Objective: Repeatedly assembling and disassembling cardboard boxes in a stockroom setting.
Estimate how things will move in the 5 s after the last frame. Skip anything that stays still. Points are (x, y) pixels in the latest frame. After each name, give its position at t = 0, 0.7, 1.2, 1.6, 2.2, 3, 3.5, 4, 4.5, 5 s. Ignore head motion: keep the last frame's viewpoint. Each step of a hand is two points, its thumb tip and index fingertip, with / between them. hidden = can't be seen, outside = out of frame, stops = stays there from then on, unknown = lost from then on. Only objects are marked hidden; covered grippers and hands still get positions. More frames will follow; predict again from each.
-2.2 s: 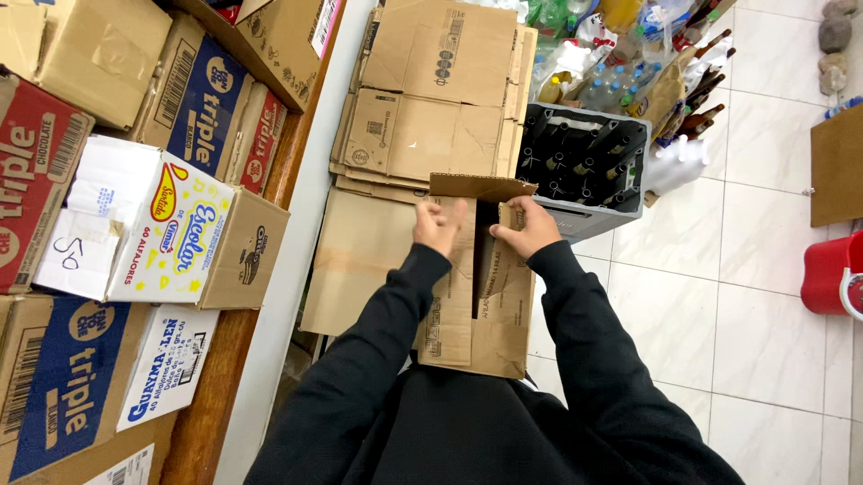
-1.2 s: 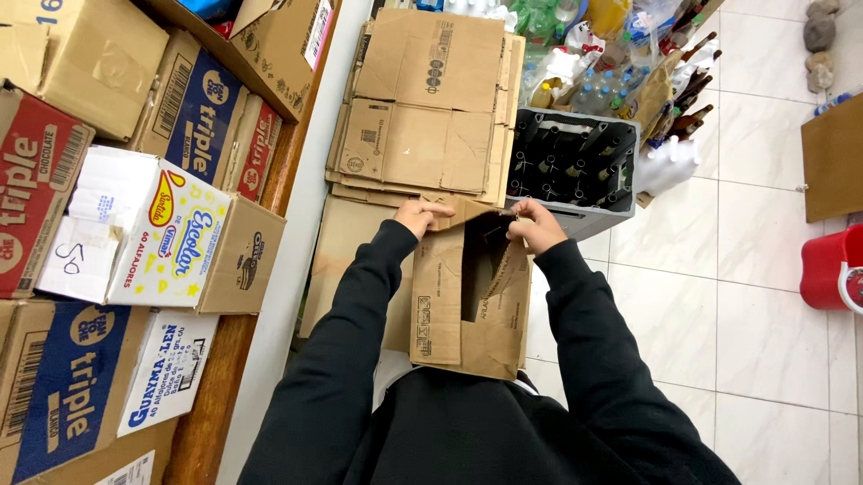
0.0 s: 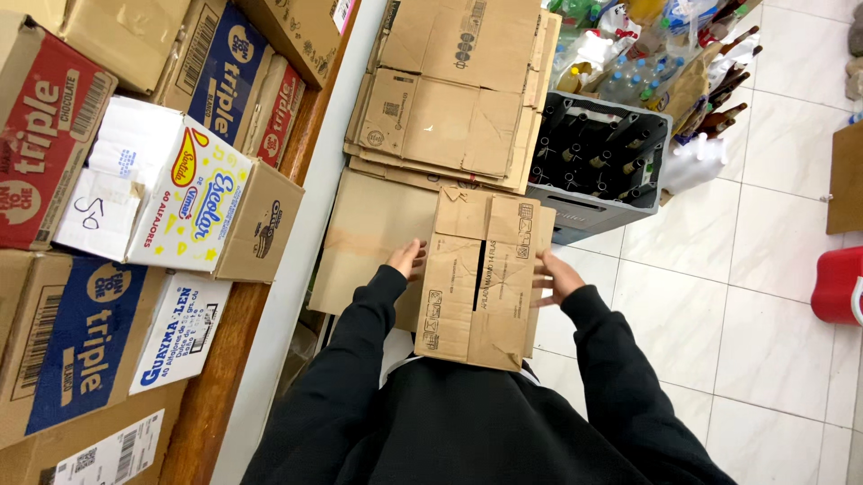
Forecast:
small cardboard box with green logo: (481, 278) (452, 216) (429, 249) (438, 259) (438, 261) (439, 262) (444, 255) (441, 261) stops
left hand: (417, 236)/(427, 238) (374, 253)/(376, 238) (369, 279)/(366, 247) (419, 299)/(391, 259) (415, 306)/(389, 258) (449, 309)/(421, 266) (436, 275)/(431, 271) (401, 159)/(409, 197) (420, 217)/(416, 215) (429, 237)/(437, 212)
right hand: (539, 245)/(533, 244) (532, 245)/(502, 227) (482, 343)/(481, 259) (479, 349)/(484, 284) (462, 342)/(460, 314) (447, 257)/(462, 246) (435, 223)/(460, 194) (452, 224)/(468, 194) stops

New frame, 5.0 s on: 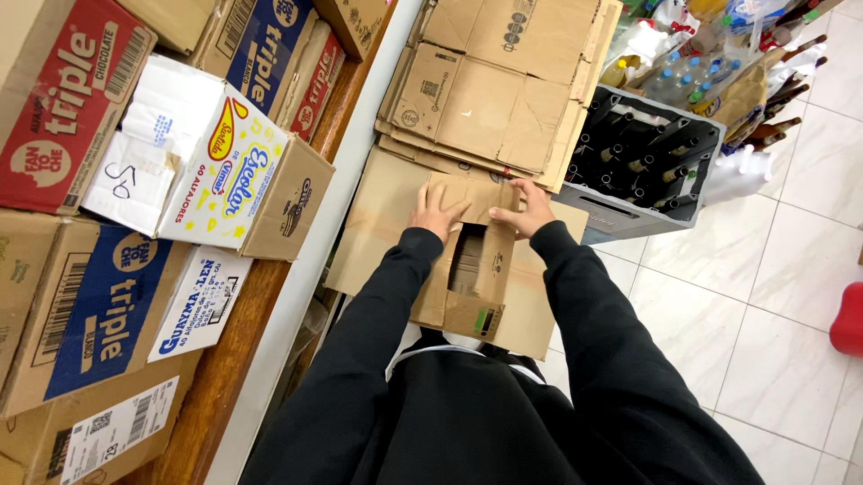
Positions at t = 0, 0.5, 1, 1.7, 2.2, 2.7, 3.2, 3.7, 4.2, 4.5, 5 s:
small cardboard box with green logo: (465, 259) (463, 257) (457, 261) (466, 274) (450, 334) (350, 439) outside outside (93, 472) outside outside
left hand: (458, 228)/(469, 203) (444, 305)/(414, 238) (411, 250)/(380, 251) (411, 259)/(386, 254) (351, 401)/(341, 369) outside outside outside outside outside (318, 427)/(335, 442)
right hand: (489, 215)/(507, 183) (488, 223)/(518, 199) (496, 264)/(528, 268) (523, 273)/(527, 255) (524, 321)/(501, 274) (408, 408)/(370, 374) outside/(238, 461) outside/(124, 478) (162, 433)/(179, 423) (219, 398)/(229, 390) (404, 328)/(409, 328)

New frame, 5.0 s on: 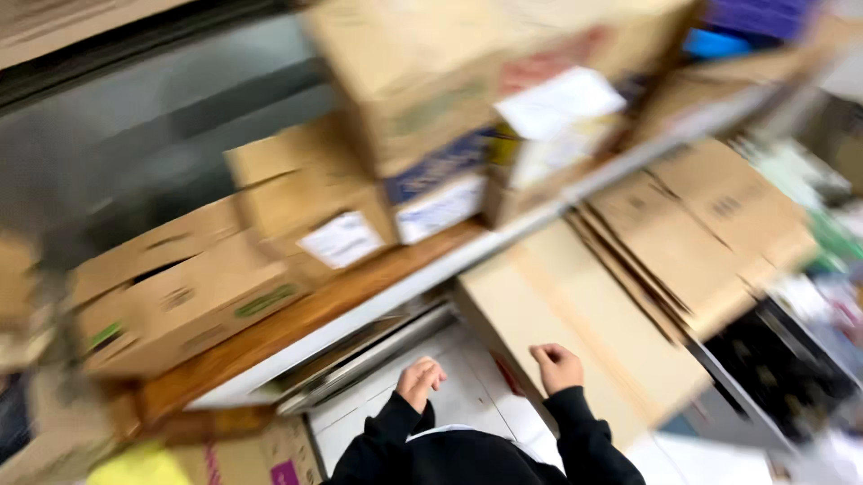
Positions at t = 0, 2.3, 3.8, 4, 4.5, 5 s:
creased cardboard box with black circle symbols: (699, 229) (730, 222) (692, 337) (728, 342) (818, 356) (806, 354)
left hand: (438, 363)/(436, 387) (647, 276)/(620, 273) (545, 331)/(553, 293) (558, 373)/(582, 314) (668, 353)/(665, 300) (646, 333)/(687, 292)
right hand: (535, 347)/(535, 352) (635, 477)/outside (692, 404)/(742, 384) (712, 394)/(767, 374) (684, 480)/(699, 428) (638, 445)/(651, 424)

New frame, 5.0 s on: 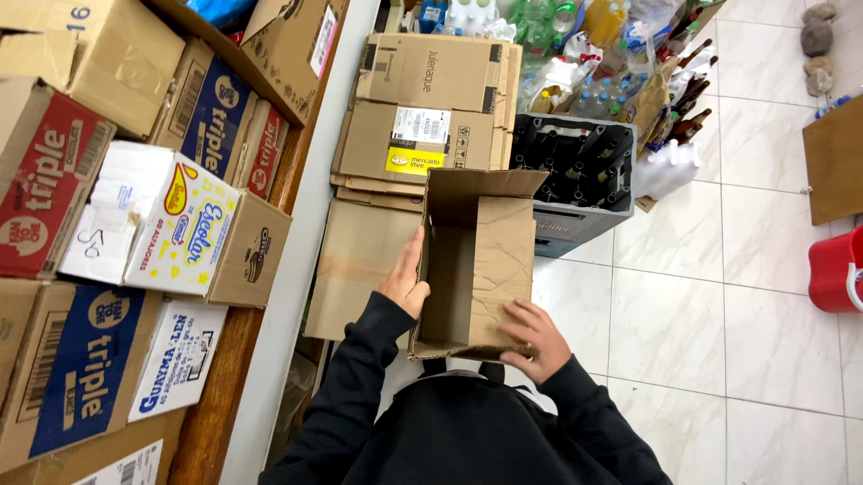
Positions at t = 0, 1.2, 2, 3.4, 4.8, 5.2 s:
creased cardboard box with black circle symbols: (475, 267) (476, 263) (478, 268) (475, 279) (434, 232) (447, 265)
left hand: (421, 288)/(420, 225) (474, 290)/(474, 245) (453, 167)/(436, 173) (442, 232)/(450, 234) (363, 254)/(369, 234) (390, 288)/(394, 271)
right hand: (496, 360)/(495, 332) (481, 225)/(510, 174) (511, 223)/(530, 212) (492, 218)/(516, 199) (497, 318)/(506, 237) (493, 342)/(488, 285)

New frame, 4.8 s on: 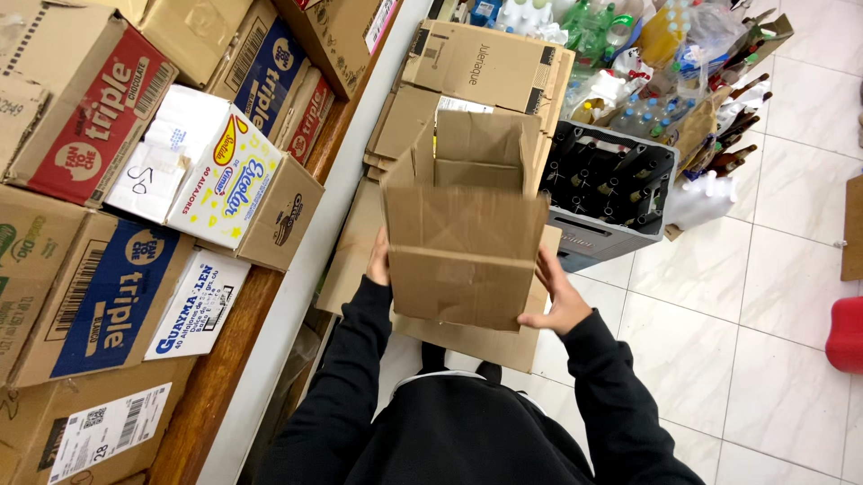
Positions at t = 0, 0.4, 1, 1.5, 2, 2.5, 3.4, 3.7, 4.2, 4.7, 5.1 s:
creased cardboard box with black circle symbols: (465, 226) (471, 261) (472, 266) (475, 274) (470, 265) (472, 260) (477, 267) (478, 274) (478, 277) (480, 279) (452, 268)
left hand: (391, 238)/(399, 219) (411, 276)/(416, 259) (430, 305)/(424, 248) (441, 298)/(425, 252) (438, 303)/(432, 249) (473, 310)/(460, 267) (436, 165)/(445, 194) (448, 224)/(450, 194) (463, 256)/(488, 245) (454, 311)/(424, 260) (400, 290)/(372, 273)
right hand: (517, 322)/(537, 242) (505, 346)/(510, 288) (482, 360)/(489, 307) (487, 315)/(499, 276) (468, 240)/(488, 192) (475, 241)/(492, 203) (507, 232)/(517, 214) (512, 233)/(522, 213) (501, 231)/(512, 207) (491, 243)/(517, 215) (500, 257)/(521, 259)

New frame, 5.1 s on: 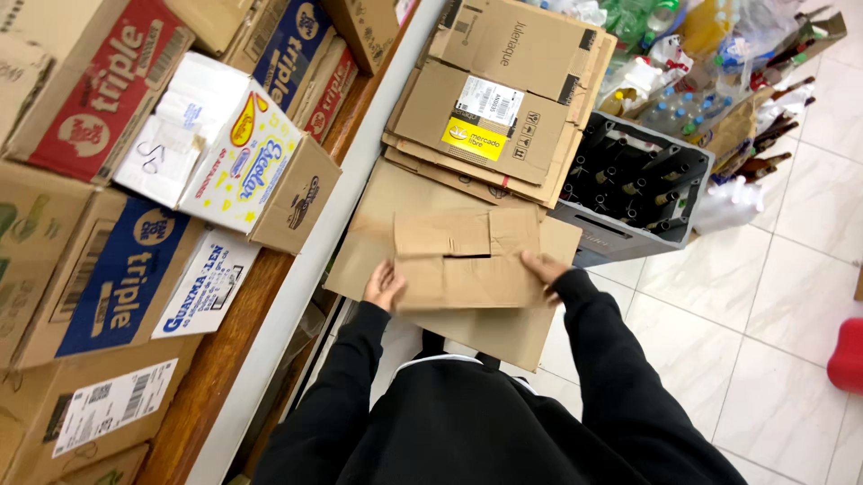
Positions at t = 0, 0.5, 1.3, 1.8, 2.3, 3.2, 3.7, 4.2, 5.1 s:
creased cardboard box with black circle symbols: (468, 257) (466, 274) (298, 438) outside outside outside outside outside hidden
left hand: (412, 275)/(384, 255) (392, 301)/(378, 286) outside outside outside outside outside (405, 373)/(373, 342) (468, 187)/(470, 185)
right hand: (518, 251)/(539, 254) (548, 280)/(537, 275) (374, 441)/(330, 399) (142, 463)/(109, 453) (0, 482)/(18, 470) (25, 468)/(33, 454) (295, 397)/(300, 385) (499, 359)/(504, 357) (535, 342)/(536, 341)

